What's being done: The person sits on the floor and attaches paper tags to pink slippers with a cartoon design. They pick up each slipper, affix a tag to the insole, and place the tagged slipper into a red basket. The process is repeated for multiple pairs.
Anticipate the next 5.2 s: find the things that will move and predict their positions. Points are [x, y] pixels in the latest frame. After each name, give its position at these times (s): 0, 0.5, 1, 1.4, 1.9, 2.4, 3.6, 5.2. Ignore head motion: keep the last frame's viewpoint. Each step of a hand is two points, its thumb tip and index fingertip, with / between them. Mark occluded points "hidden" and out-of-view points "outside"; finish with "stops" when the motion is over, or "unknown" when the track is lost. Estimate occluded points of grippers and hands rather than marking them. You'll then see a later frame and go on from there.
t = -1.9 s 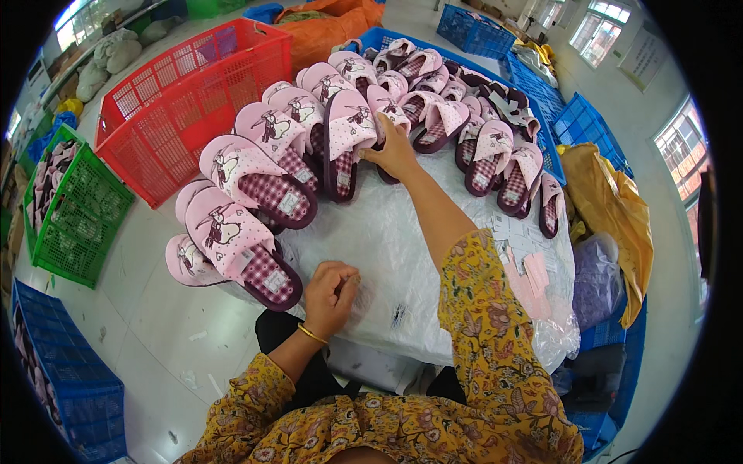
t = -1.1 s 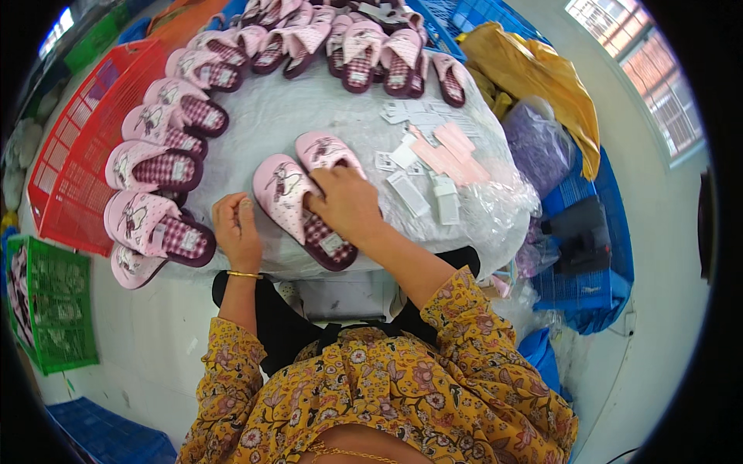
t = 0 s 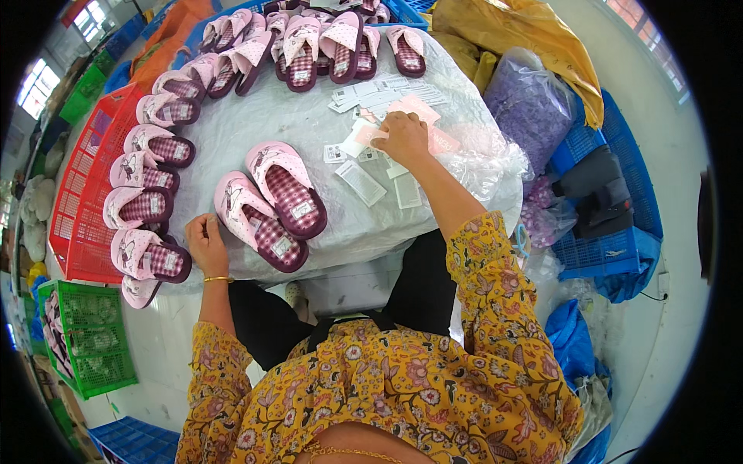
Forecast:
pink paper tag: [370, 135] [385, 115] [390, 188] [433, 167] [375, 106] [358, 117] [354, 139] [354, 139]
pink paper tag: hidden hidden hidden hidden [444, 144] [444, 144] [459, 176] [444, 225]
left hand: [211, 218]/[211, 218] [224, 193]/[221, 184] [362, 170]/[355, 179] [411, 129]/[403, 141] [366, 88]/[357, 92] [355, 88]/[345, 92] [461, 156]/[459, 164] [451, 213]/[451, 212]
right hand: [375, 141]/[386, 130] [379, 112]/[383, 113] [413, 215]/[419, 208] [447, 216]/[453, 207] [436, 211]/[440, 206] [441, 207]/[444, 205] [436, 219]/[441, 214] [462, 213]/[462, 209]

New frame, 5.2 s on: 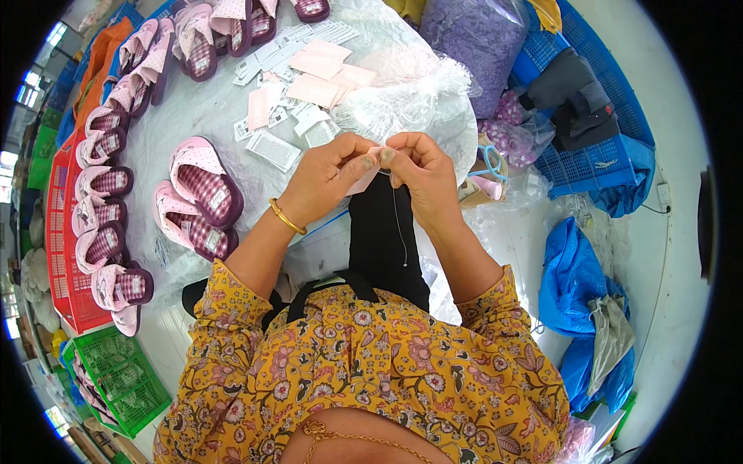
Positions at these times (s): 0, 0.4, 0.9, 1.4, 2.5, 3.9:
pink paper tag: [365, 172] [350, 206] [328, 215] [334, 237] hidden hidden
thin white tag string: [397, 215] [391, 226] [350, 226] [343, 210] hidden hidden
stack of long white barcode labels: [288, 49] [288, 49] [288, 49] [288, 49] [306, 37] [188, 70]
left hand: [368, 156]/[372, 154] [351, 187]/[352, 189] [323, 199]/[319, 198] [251, 107]/[244, 98] [291, 72]/[262, 60] [186, 110]/[186, 98]
right hand: [383, 152]/[386, 146] [364, 196]/[366, 191] [336, 211]/[340, 209] [350, 211]/[352, 210] [360, 213]/[362, 209] [261, 176]/[267, 172]

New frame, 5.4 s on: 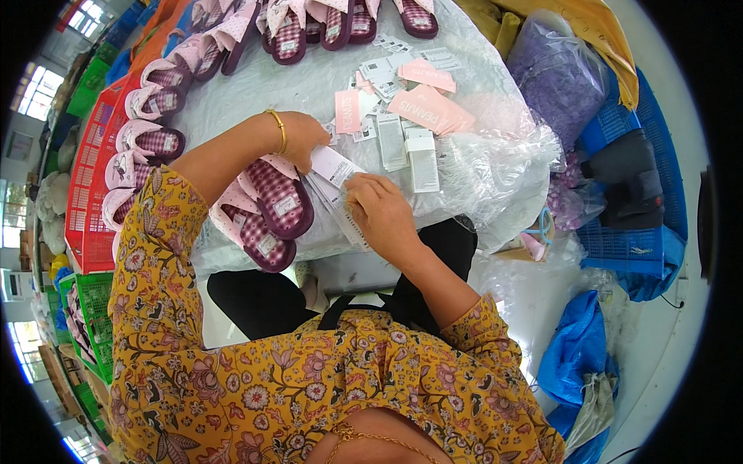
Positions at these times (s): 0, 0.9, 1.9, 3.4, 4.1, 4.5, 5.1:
pink paper tag: hidden hidden hidden hidden hidden [415, 256] [436, 303]
stack of long white barcode labels: [337, 188] [344, 168] [344, 168] [357, 166] [359, 173] stops
long white barcode label: hidden hidden hidden hidden [377, 203] [382, 244] [384, 274]
left hand: [300, 170]/[312, 152] [334, 127]/[327, 104] [431, 121]/[411, 99] [353, 189]/[347, 169] [361, 236]/[362, 227] [357, 222]/[374, 203] [374, 263]/[384, 261]
right hand: [352, 203]/[353, 190] [360, 197]/[362, 188] [358, 199]/[360, 184] [389, 200]/[394, 196] [397, 236]/[393, 223] [405, 274]/[401, 271] [416, 320]/[415, 319]

